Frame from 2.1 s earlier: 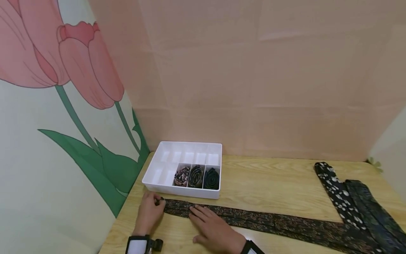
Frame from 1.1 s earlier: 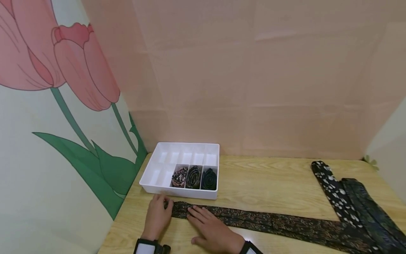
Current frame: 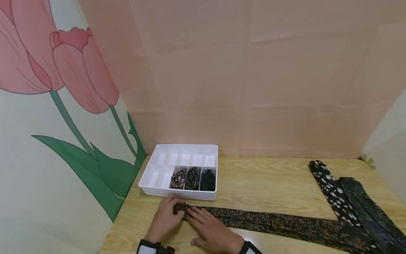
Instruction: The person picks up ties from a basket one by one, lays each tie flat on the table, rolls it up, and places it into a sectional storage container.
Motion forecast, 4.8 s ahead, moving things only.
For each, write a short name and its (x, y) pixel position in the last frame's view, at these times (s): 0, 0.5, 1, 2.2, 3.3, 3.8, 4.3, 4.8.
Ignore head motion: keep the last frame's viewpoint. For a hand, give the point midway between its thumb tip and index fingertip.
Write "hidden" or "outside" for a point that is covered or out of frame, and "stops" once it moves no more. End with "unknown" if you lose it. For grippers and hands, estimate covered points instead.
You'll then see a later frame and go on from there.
dark brown floral tie: (274, 224) (274, 223) (274, 223) (267, 222) (261, 222) (259, 222) (258, 222) (255, 222)
left hand: (194, 208) (191, 214) (190, 212) (198, 215) (202, 216) (201, 216) (204, 215) (207, 215)
right hand: (199, 229) (197, 210) (195, 212) (201, 216) (204, 216) (204, 217) (208, 217) (211, 217)

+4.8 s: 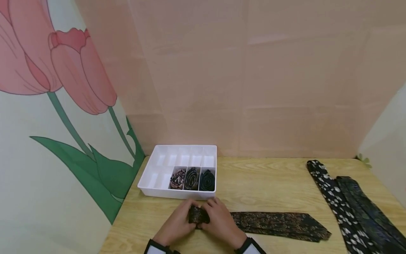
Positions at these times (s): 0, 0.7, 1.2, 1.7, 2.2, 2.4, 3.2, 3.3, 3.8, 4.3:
dark brown floral tie: (255, 222) (252, 222) (249, 223) (249, 223) (248, 222) (246, 222) (248, 222) (248, 222) (207, 217) (206, 216)
right hand: (211, 217) (211, 217) (212, 219) (215, 223) (217, 223) (214, 222) (222, 225) (221, 225) (220, 222) (220, 221)

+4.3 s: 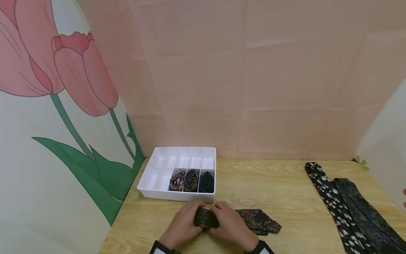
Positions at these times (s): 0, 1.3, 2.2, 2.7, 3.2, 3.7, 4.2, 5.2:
dark brown floral tie: (206, 218) (208, 218) (209, 215) (209, 216) (211, 218) (212, 221) (214, 219) (215, 214)
left hand: (214, 217) (217, 217) (218, 215) (217, 215) (220, 217) (221, 218) (223, 219) (222, 213)
right hand: (219, 223) (224, 224) (223, 220) (222, 219) (224, 222) (223, 223) (224, 222) (227, 219)

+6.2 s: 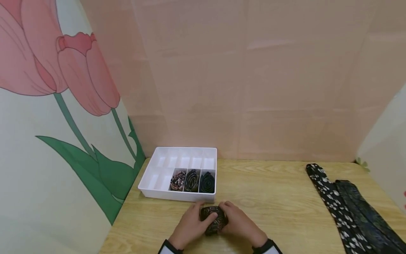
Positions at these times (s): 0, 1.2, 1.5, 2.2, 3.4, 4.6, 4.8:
dark brown floral tie: (214, 219) (212, 207) (215, 208) (215, 210) (175, 180) (164, 175) (164, 176)
left hand: (223, 207) (223, 207) (226, 207) (228, 210) (187, 179) (174, 177) (174, 178)
right hand: (229, 222) (227, 208) (229, 211) stops

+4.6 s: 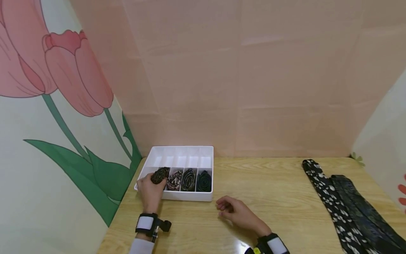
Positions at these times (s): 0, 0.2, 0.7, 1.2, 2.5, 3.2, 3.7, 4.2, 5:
black tie with white skull pattern: (333, 204) (333, 204) (333, 204) (333, 204) (333, 204) (316, 191) (299, 203) (275, 217) (255, 223)
left hand: (171, 177) (171, 178) (170, 179) (172, 179) (212, 210) (213, 214) (216, 215) (232, 208) (236, 209)
right hand: (228, 208) (228, 208) (228, 208) (228, 208) (316, 186) (330, 191) (305, 194) (269, 204) (254, 218)

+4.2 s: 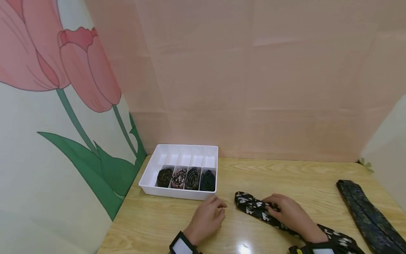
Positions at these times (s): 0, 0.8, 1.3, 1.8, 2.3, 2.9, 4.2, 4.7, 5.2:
black tie with white skull pattern: (279, 220) (258, 225) (259, 229) (255, 229) (247, 230) (247, 218) (245, 220) (246, 219) (246, 211)
left hand: (235, 209) (239, 210) (242, 211) (240, 208) (221, 194) (167, 192) (160, 196) (155, 195) (156, 194)
right hand: (273, 206) (257, 219) (257, 219) (260, 211) (261, 218) (285, 217) (265, 222) (290, 225) (316, 219)

